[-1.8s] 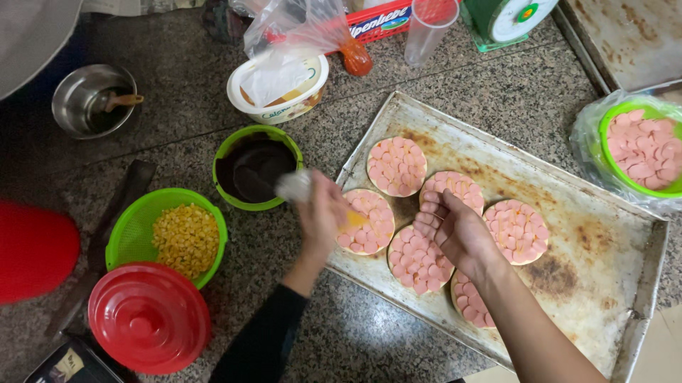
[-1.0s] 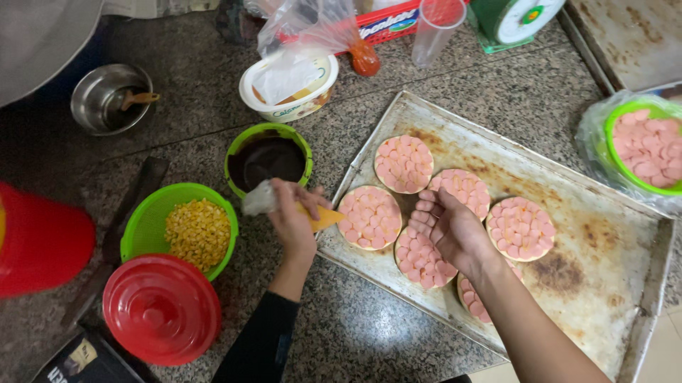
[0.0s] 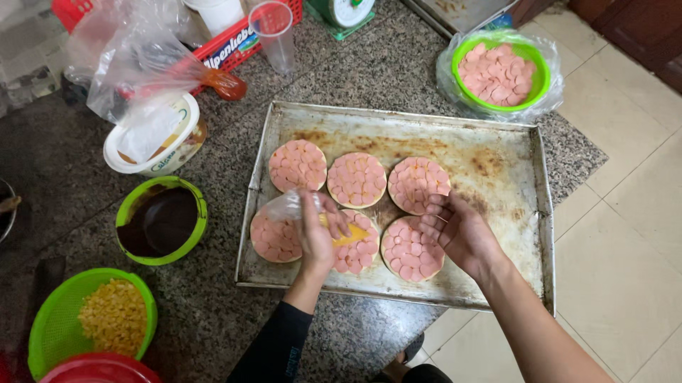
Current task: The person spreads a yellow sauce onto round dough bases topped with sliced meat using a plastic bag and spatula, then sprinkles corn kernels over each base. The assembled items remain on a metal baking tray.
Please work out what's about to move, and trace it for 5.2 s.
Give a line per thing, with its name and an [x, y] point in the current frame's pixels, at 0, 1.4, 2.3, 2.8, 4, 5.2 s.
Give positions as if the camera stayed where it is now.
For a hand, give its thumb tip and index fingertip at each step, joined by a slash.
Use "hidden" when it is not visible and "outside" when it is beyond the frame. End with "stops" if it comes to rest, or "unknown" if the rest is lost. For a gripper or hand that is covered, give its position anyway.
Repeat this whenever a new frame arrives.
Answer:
piping bag of yellow sauce: [325, 221] [281, 233] [414, 222] [396, 216] [359, 222] [382, 197]
left hand: [301, 195]/[329, 209] [253, 204]/[282, 217] [389, 192]/[411, 213] [378, 184]/[397, 205] [331, 193]/[361, 207] [312, 163]/[347, 166]
right hand: [452, 194]/[435, 201] [411, 194]/[397, 202] [525, 227]/[504, 231] [513, 229]/[492, 231] [494, 219]/[474, 224] [480, 209]/[469, 201]

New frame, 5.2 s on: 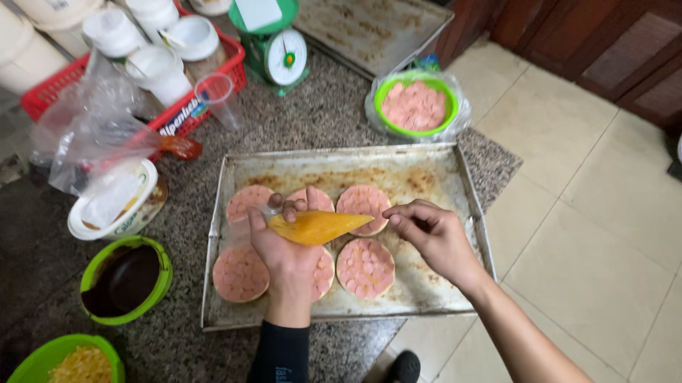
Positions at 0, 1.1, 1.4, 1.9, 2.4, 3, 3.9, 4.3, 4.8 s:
piping bag of yellow sauce: [309, 226] [349, 200] [312, 190] [179, 96] [207, 71] [215, 77] [222, 79] stops
left hand: [250, 206]/[277, 204] [328, 186]/[383, 187] [304, 175]/[262, 141] [189, 78]/[177, 94] [206, 51]/[190, 60] [227, 59]/[190, 30] [153, 336]/[130, 339] outside outside
right hand: [396, 222]/[388, 217] [412, 217]/[414, 231] [381, 179]/[354, 233] [342, 94]/[320, 109] [330, 99]/[314, 109] [372, 102]/[360, 110] [265, 196]/[257, 214] [146, 312]/[147, 326] [25, 373]/outside

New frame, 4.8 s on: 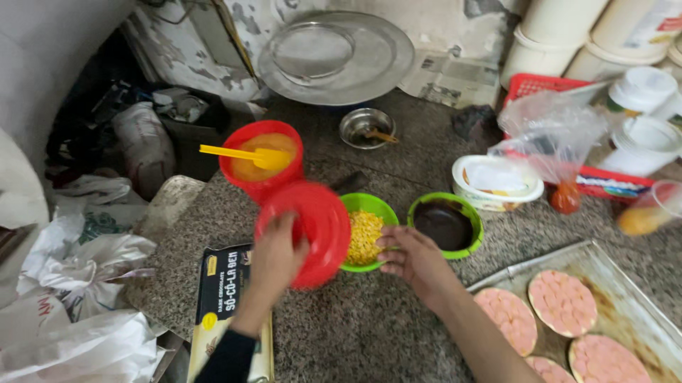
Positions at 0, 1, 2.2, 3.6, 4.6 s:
red plastic lid: [304, 234] [263, 146] hidden hidden hidden
green colander of corn: [360, 232] [360, 232] outside outside outside
left hand: [304, 243]/[293, 217] [320, 198]/[304, 181] outside outside outside
right hand: [398, 232]/[386, 233] [410, 208]/[397, 211] outside outside outside

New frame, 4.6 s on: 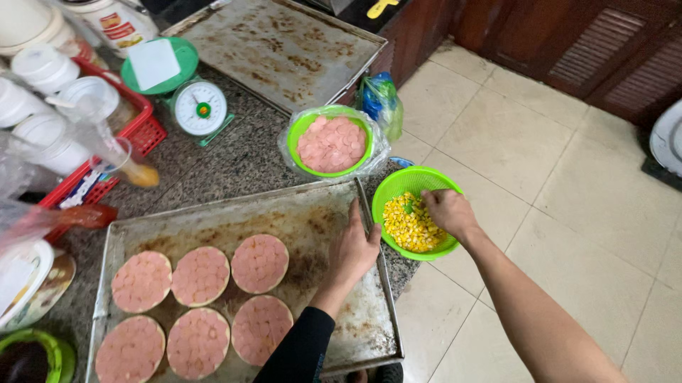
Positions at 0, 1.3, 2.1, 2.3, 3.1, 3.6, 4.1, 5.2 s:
handful of corn kernels: hidden [175, 284] [146, 275] [141, 280] [136, 279] [142, 279] stops
left hand: [378, 225]/[352, 197] [155, 299]/[147, 286] [111, 275]/[114, 272] [104, 274]/[109, 268] [102, 302]/[110, 302] [93, 279]/[109, 264] [90, 300]/[104, 287] [383, 245]/[373, 225]
right hand: [426, 194]/[428, 204] [172, 278]/[162, 283] [148, 270]/[148, 263] [134, 266]/[139, 262] [138, 276]/[137, 273] [156, 269]/[148, 264] [159, 246]/[152, 252] [427, 203]/[418, 202]

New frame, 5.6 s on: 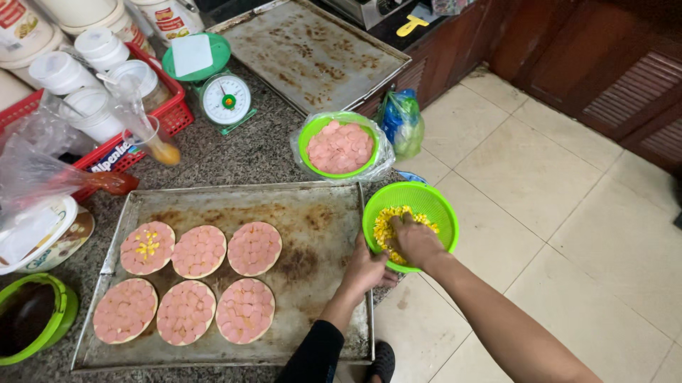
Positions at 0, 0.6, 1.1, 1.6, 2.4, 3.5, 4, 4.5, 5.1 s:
handful of corn kernels: hidden [417, 219] [314, 233] [196, 255] [189, 255] stops
left hand: [388, 252]/[369, 227] [362, 250]/[345, 228] [295, 252]/[288, 228] [183, 256]/[178, 242] [167, 250]/[170, 242] [159, 267]/[166, 264] [213, 291]/[214, 298] [188, 258]/[186, 259] [154, 272]/[163, 265]
right hand: [388, 241]/[394, 220] [413, 206]/[419, 214] [314, 210]/[298, 224] [196, 242]/[187, 247] [204, 247]/[202, 242] [206, 241]/[209, 239] [226, 248]/[223, 253] stops

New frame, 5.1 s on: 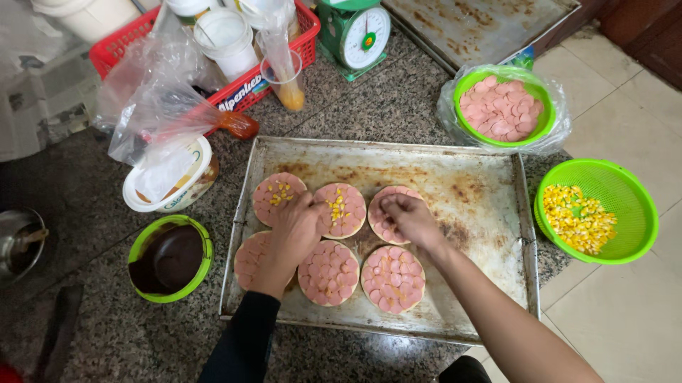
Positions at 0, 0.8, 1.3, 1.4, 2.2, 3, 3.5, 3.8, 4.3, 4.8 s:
handful of corn kernels: hidden hidden hidden hidden [489, 194] [394, 213] [394, 215] [395, 211] [394, 212] [387, 216]
left hand: [318, 219]/[325, 213] [568, 225]/[548, 188] [560, 216]/[519, 178] [554, 215]/[514, 180] [505, 199]/[496, 176] [398, 214]/[398, 204] [385, 201]/[398, 192] [385, 215]/[390, 209] [383, 215]/[388, 209] [373, 211]/[380, 202]
right hand: [385, 203]/[378, 210] [566, 236]/[585, 204] [585, 191]/[573, 203] [592, 186]/[576, 198] [507, 177]/[487, 181] [404, 212]/[401, 210] [406, 202]/[402, 197] [408, 204]/[402, 196] [405, 207]/[405, 201] [396, 216]/[393, 206]

